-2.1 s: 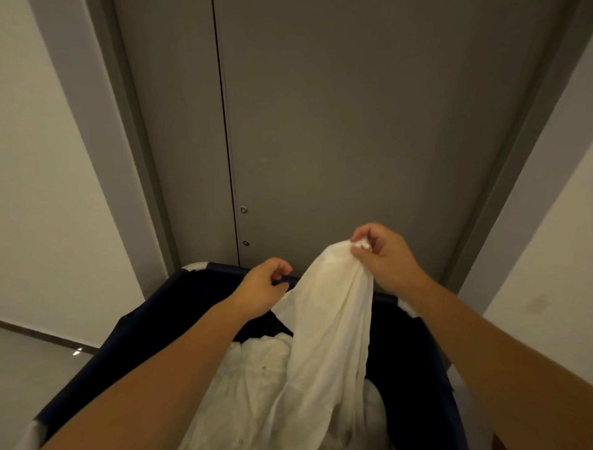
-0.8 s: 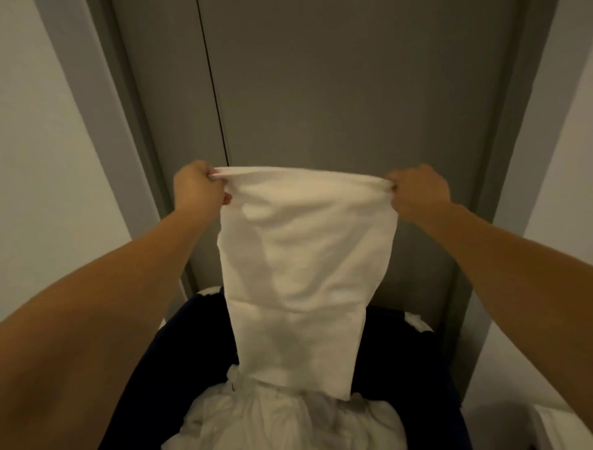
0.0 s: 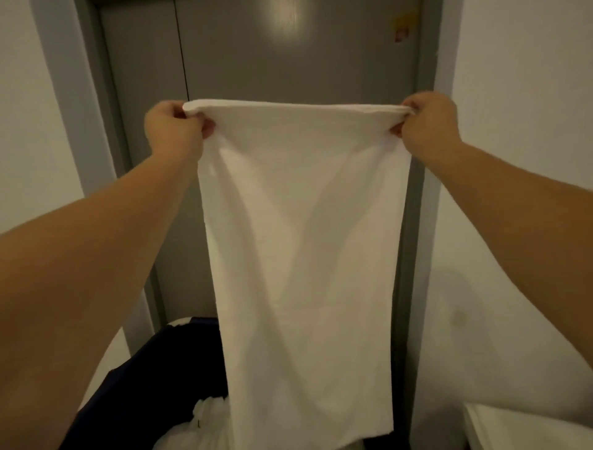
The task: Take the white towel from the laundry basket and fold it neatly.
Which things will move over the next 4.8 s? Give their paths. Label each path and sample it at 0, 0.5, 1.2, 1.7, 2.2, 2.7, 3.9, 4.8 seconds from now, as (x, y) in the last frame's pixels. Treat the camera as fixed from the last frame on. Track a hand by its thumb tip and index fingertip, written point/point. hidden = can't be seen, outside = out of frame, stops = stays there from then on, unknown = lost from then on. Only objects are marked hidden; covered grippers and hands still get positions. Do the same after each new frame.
white towel: (304, 274) (421, 291) outside outside outside (582, 396) outside outside
left hand: (208, 120)/(199, 109) (321, 108)/(314, 96) outside outside outside (563, 249)/(561, 242) (542, 444)/(544, 439) outside
right hand: (397, 127)/(391, 118) outside outside outside outside outside outside outside

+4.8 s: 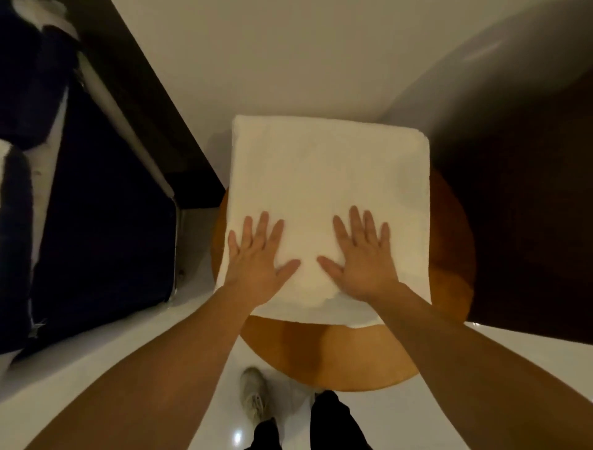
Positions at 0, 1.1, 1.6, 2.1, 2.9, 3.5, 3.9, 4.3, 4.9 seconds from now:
left hand: (298, 257)/(278, 217) (274, 226)/(250, 202) outside outside outside outside outside outside outside
right hand: (322, 253)/(339, 214) (362, 201)/(388, 180) (52, 255)/(58, 219) outside outside outside outside/(9, 218) outside unknown

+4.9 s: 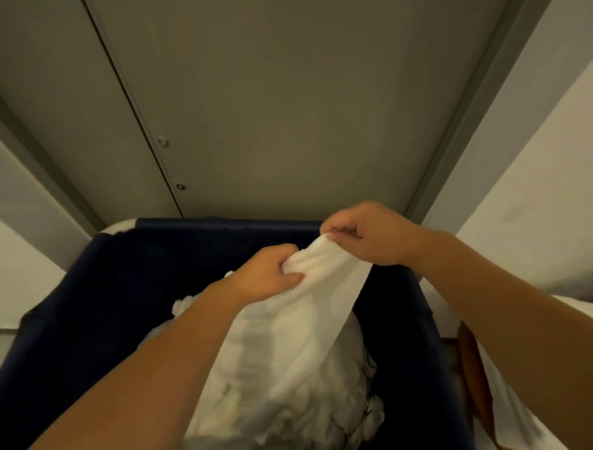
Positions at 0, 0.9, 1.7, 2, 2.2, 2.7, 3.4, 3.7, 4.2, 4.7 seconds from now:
white towel: (283, 339) (394, 345) (340, 316) (341, 273) (332, 248) (300, 307) (312, 260) (302, 286) (268, 328) (271, 284)
left hand: (300, 275)/(296, 272) (326, 188)/(316, 193) (311, 224)/(302, 215) (241, 175)/(221, 186) (139, 125)/(131, 153) (221, 33)/(235, 31) (181, 179)/(177, 181) (147, 101)/(114, 118) (196, 103)/(170, 104) (188, 185)/(202, 194)
right hand: (331, 233)/(320, 235) (466, 95)/(445, 85) (379, 97)/(377, 106) outside outside (319, 68)/(323, 56) outside outside (226, 174)/(254, 177) outside

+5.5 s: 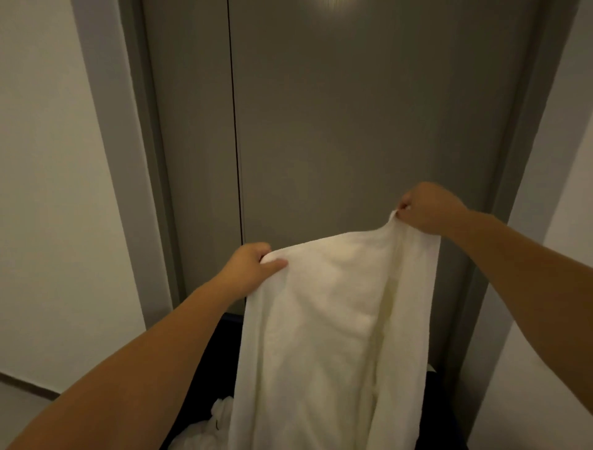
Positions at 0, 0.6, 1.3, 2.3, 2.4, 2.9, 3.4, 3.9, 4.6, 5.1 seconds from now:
white towel: (334, 343) (292, 372) (281, 361) (322, 346) (321, 352) (285, 426) (299, 402) (302, 404) stops
left hand: (287, 259)/(269, 267) (311, 275)/(289, 266) (260, 275)/(255, 267) (207, 307)/(195, 314) (209, 295)/(202, 310) (274, 298)/(265, 311) (296, 298)/(294, 290) (301, 301)/(295, 286) (307, 285)/(285, 264) (307, 289)/(291, 271)
right hand: (399, 213)/(397, 217) (305, 282)/(307, 284) (293, 266)/(301, 276) (385, 211)/(391, 218) (381, 223)/(390, 227) (323, 290)/(329, 296) (309, 293)/(302, 289) (310, 306)/(301, 291) (309, 292)/(297, 295) (308, 292)/(303, 291)

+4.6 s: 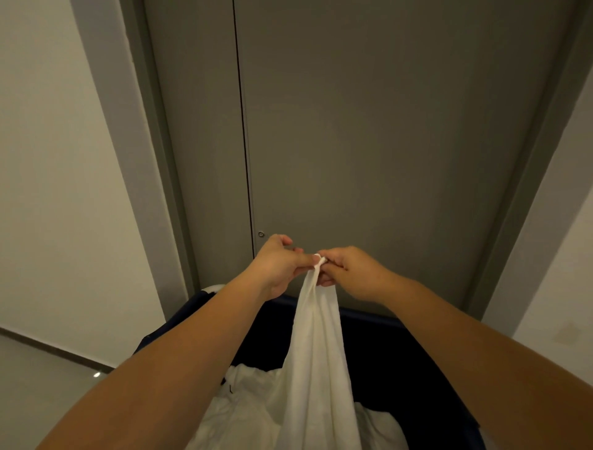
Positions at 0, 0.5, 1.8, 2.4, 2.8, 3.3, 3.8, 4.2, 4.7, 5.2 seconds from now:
white towel: (317, 371) (318, 376) (356, 318) (382, 333) (380, 320) (371, 325) (356, 350) (354, 372) (360, 361) (371, 333)
left hand: (319, 259)/(296, 237) (319, 263)/(302, 244) (347, 288)/(339, 285) (344, 275)/(347, 281) (362, 296)/(358, 294) (333, 281)/(337, 287) (330, 268)/(332, 270) (351, 271)/(335, 268) (349, 287)/(337, 270) (325, 284)/(335, 282)
right hand: (321, 266)/(308, 270) (320, 266)/(315, 265) (385, 145)/(390, 155) (424, 154)/(420, 156) (414, 145)/(411, 147) (439, 145)/(436, 151) (407, 191)/(406, 189) (344, 286)/(356, 274) (373, 246)/(364, 250) (392, 201)/(385, 205)

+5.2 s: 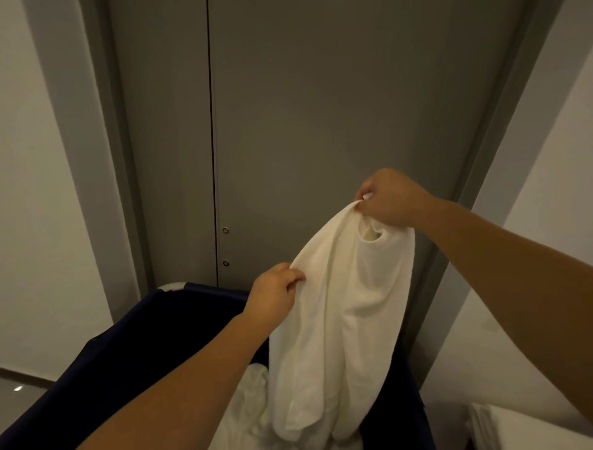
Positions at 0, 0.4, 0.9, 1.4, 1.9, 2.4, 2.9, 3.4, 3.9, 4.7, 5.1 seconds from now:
white towel: (338, 325) (353, 331) (346, 343) (359, 332) (375, 307) (373, 317) (359, 320) (308, 374) (293, 379) (239, 422) (237, 421)
left hand: (295, 280)/(305, 277) (347, 307)/(328, 297) (307, 299)/(305, 303) (305, 346)/(308, 334) (377, 359)/(362, 330) (316, 341)/(313, 343) (251, 345)/(254, 351) (238, 305)/(233, 322) (193, 312)/(188, 333) (255, 379)/(261, 389) (262, 380)/(268, 388)
right hand: (361, 201)/(354, 206) (362, 206)/(355, 208) (384, 218)/(380, 221) (382, 205)/(375, 206) (393, 188)/(388, 189) (401, 180)/(400, 184) (402, 188)/(398, 189) (360, 244)/(369, 245) (391, 271)/(401, 281) (267, 391)/(260, 374) (266, 406)/(265, 380)

